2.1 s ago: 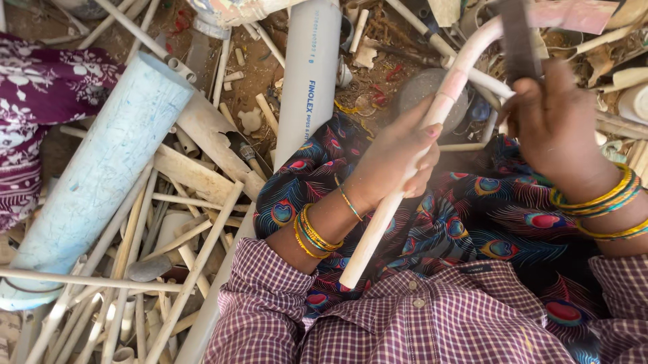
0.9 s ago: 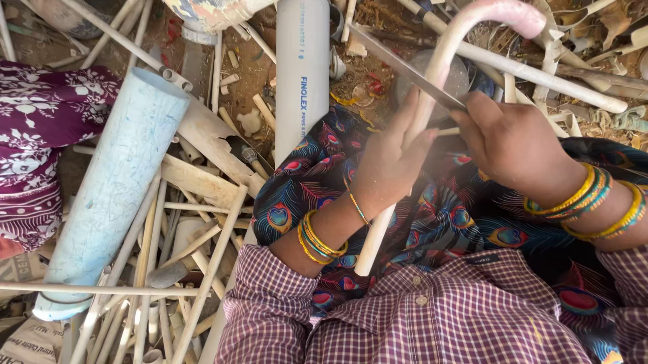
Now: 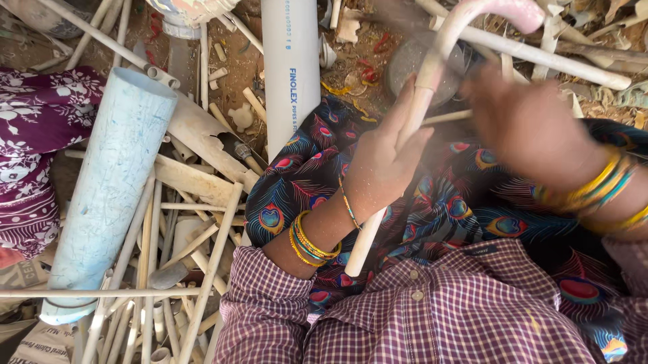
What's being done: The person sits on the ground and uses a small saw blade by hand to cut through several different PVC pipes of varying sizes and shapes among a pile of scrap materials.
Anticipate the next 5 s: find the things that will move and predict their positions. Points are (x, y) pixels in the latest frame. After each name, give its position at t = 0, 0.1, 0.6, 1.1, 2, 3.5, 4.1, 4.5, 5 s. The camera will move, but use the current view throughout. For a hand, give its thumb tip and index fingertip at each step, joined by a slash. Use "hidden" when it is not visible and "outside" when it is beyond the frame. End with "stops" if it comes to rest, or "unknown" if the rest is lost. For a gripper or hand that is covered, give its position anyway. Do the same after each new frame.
bent white and pink PVC pipe: (417, 109) (416, 108) (413, 106) (414, 107) (406, 103) (413, 109) (407, 111) (413, 114) (414, 118)
steel blade with green handle: (430, 45) (430, 43) (402, 64) (426, 38) (387, 106) (439, 56) (430, 94) (409, 82) (435, 81)
right hand: (478, 109)/(483, 96) (483, 108)/(488, 103) (454, 123)/(466, 118) (465, 97)/(484, 95) (435, 148)/(453, 136) (470, 103)/(485, 91) (459, 124)/(464, 110) (456, 120)/(476, 111) (474, 118)/(481, 105)

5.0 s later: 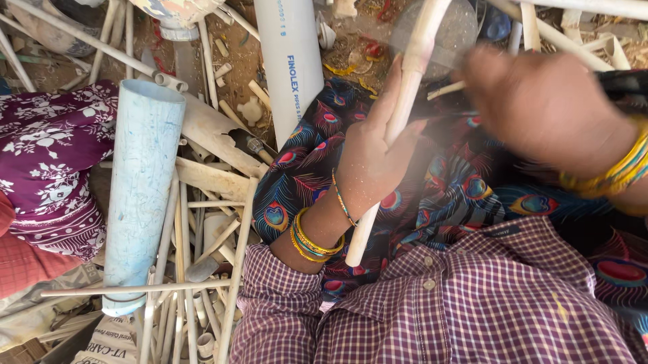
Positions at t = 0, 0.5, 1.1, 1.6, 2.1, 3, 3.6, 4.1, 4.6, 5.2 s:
steel blade with green handle: (425, 53) (427, 55) (428, 58) (429, 40) (403, 81) (402, 60) (435, 21) (395, 44) (399, 51) (418, 34)
left hand: (420, 125)/(393, 57) (415, 122)/(387, 55) (416, 130)/(387, 64) (423, 129)/(395, 65) (427, 128)/(408, 68) (423, 131)/(394, 64) (423, 123)/(394, 54) stops
right hand: (476, 88)/(482, 73) (438, 128)/(452, 100) (476, 105)/(469, 81) (474, 85)/(493, 76) (461, 112)/(468, 99) (463, 94)/(476, 84) (470, 66)/(502, 63) (453, 80)/(480, 76) (452, 93)/(481, 82) (465, 80)/(494, 79)

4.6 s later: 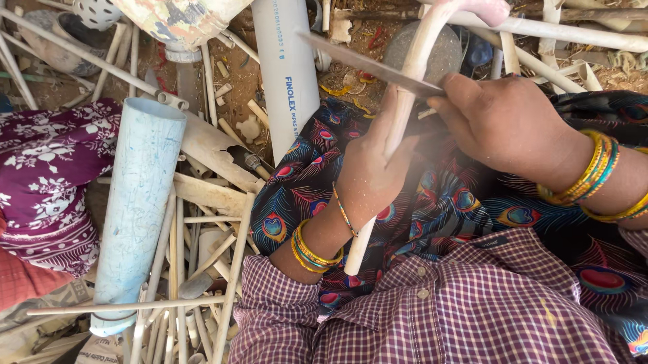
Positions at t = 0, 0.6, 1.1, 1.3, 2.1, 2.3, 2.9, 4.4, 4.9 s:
bent white and pink PVC pipe: (401, 113) (400, 112) (399, 111) (385, 110) (389, 103) (388, 103) (392, 107) (388, 85) (393, 67)
steel blade with green handle: (390, 75) (407, 61) (402, 63) (391, 77) (370, 70) (372, 67) (374, 75) outside outside
left hand: (413, 140)/(387, 79) (411, 141)/(385, 77) (413, 140)/(393, 80) (400, 131)/(378, 74) (400, 129)/(377, 73) (399, 129)/(378, 73) (407, 127)/(386, 70) (392, 75)/(381, 51) (391, 56)/(392, 47)
right hand: (437, 112)/(462, 103) (448, 101)/(473, 101) (445, 103)/(472, 98) (439, 113)/(447, 100) (427, 101)/(439, 95) (420, 102)/(438, 93) (430, 107)/(449, 100) (514, 19)/(532, 30) (505, 11)/(514, 13)

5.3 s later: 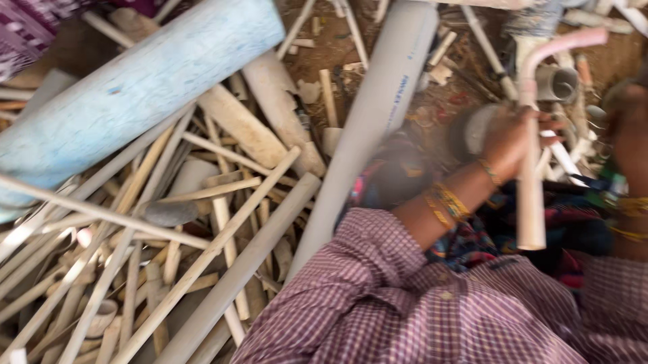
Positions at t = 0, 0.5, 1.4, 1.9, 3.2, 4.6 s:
bent white and pink PVC pipe: (529, 116) (526, 109) (533, 109) (546, 117) (529, 122) (516, 138)
steel blade with green handle: (609, 77) (573, 82) (601, 75) (603, 65) (618, 68) (546, 83)
left hand: (535, 104)/(541, 107) (539, 113)/(540, 86) (549, 121)/(543, 83) (573, 102)/(562, 86) (551, 96)/(551, 94) (523, 117)/(529, 120)
right hand: (603, 104)/(606, 101) (572, 115)/(580, 117) (597, 97)/(605, 102) (597, 99)/(601, 102) (608, 96)/(595, 102) (539, 110)/(564, 120)

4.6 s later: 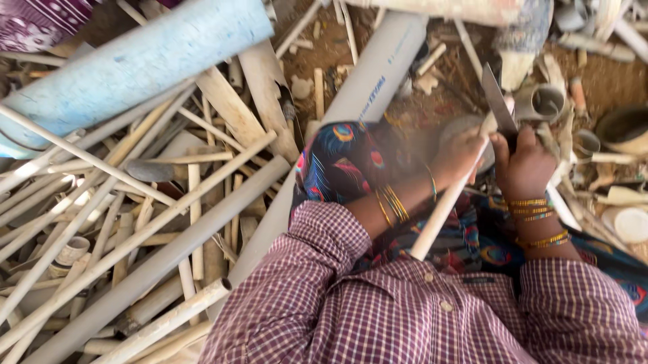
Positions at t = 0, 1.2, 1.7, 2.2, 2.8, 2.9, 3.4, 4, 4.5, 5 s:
bent white and pink PVC pipe: (473, 160) (472, 172) (470, 170) (489, 152) (491, 151) (490, 152) (489, 149) (492, 147) (496, 150) (492, 154)
steel blade with green handle: (501, 111) (498, 122) (502, 120) (533, 112) (521, 117) (515, 115) (508, 118) (512, 139) (549, 122) (533, 123)
left hand: (480, 140)/(487, 145) (484, 146)/(492, 154) (485, 144)/(496, 149) (489, 139)/(507, 139) (496, 139)/(510, 143) (492, 138)/(508, 140) (488, 131)/(496, 147) (487, 136)/(496, 150) (488, 138)/(499, 165) (490, 139)/(493, 159)
right hand: (492, 136)/(516, 149) (499, 157)/(511, 166) (499, 152)/(515, 161) (502, 138)/(535, 146) (494, 147)/(536, 155) (493, 147)/(531, 158) (492, 144)/(526, 155) (500, 145)/(535, 138) (508, 151)/(545, 149) (504, 155)/(541, 158)

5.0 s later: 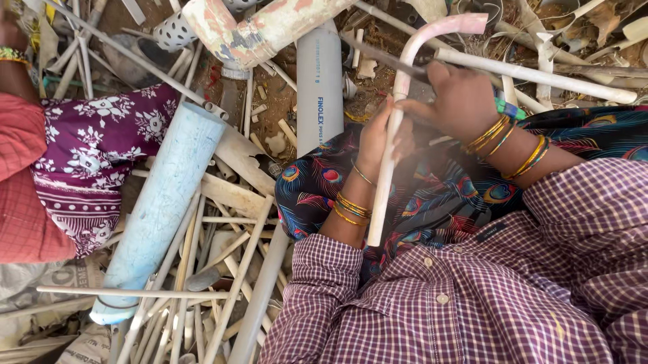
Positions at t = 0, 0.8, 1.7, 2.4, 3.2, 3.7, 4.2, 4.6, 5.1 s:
bent white and pink PVC pipe: (397, 111) (398, 113) (397, 110) (390, 107) (386, 110) (395, 111) (397, 111) (400, 101) (397, 97)
steel blade with green handle: (403, 68) (405, 66) (401, 69) (405, 62) (404, 85) (399, 82) (402, 74) (397, 58) (397, 75)
left hand: (386, 101)/(399, 114) (389, 98)/(407, 108) (386, 103)/(398, 89) (377, 100)/(394, 117) (373, 100)/(387, 116) (384, 101)/(401, 117) (385, 98)/(403, 116) (386, 93)/(400, 108) (383, 96)/(398, 112)
right hand: (400, 108)/(435, 87) (402, 112)/(437, 87) (400, 119)/(436, 95) (395, 116)/(420, 90) (391, 113)/(422, 94) (400, 118)/(436, 100) (399, 111)/(430, 91) (397, 108)/(429, 84) (393, 109)/(425, 88)

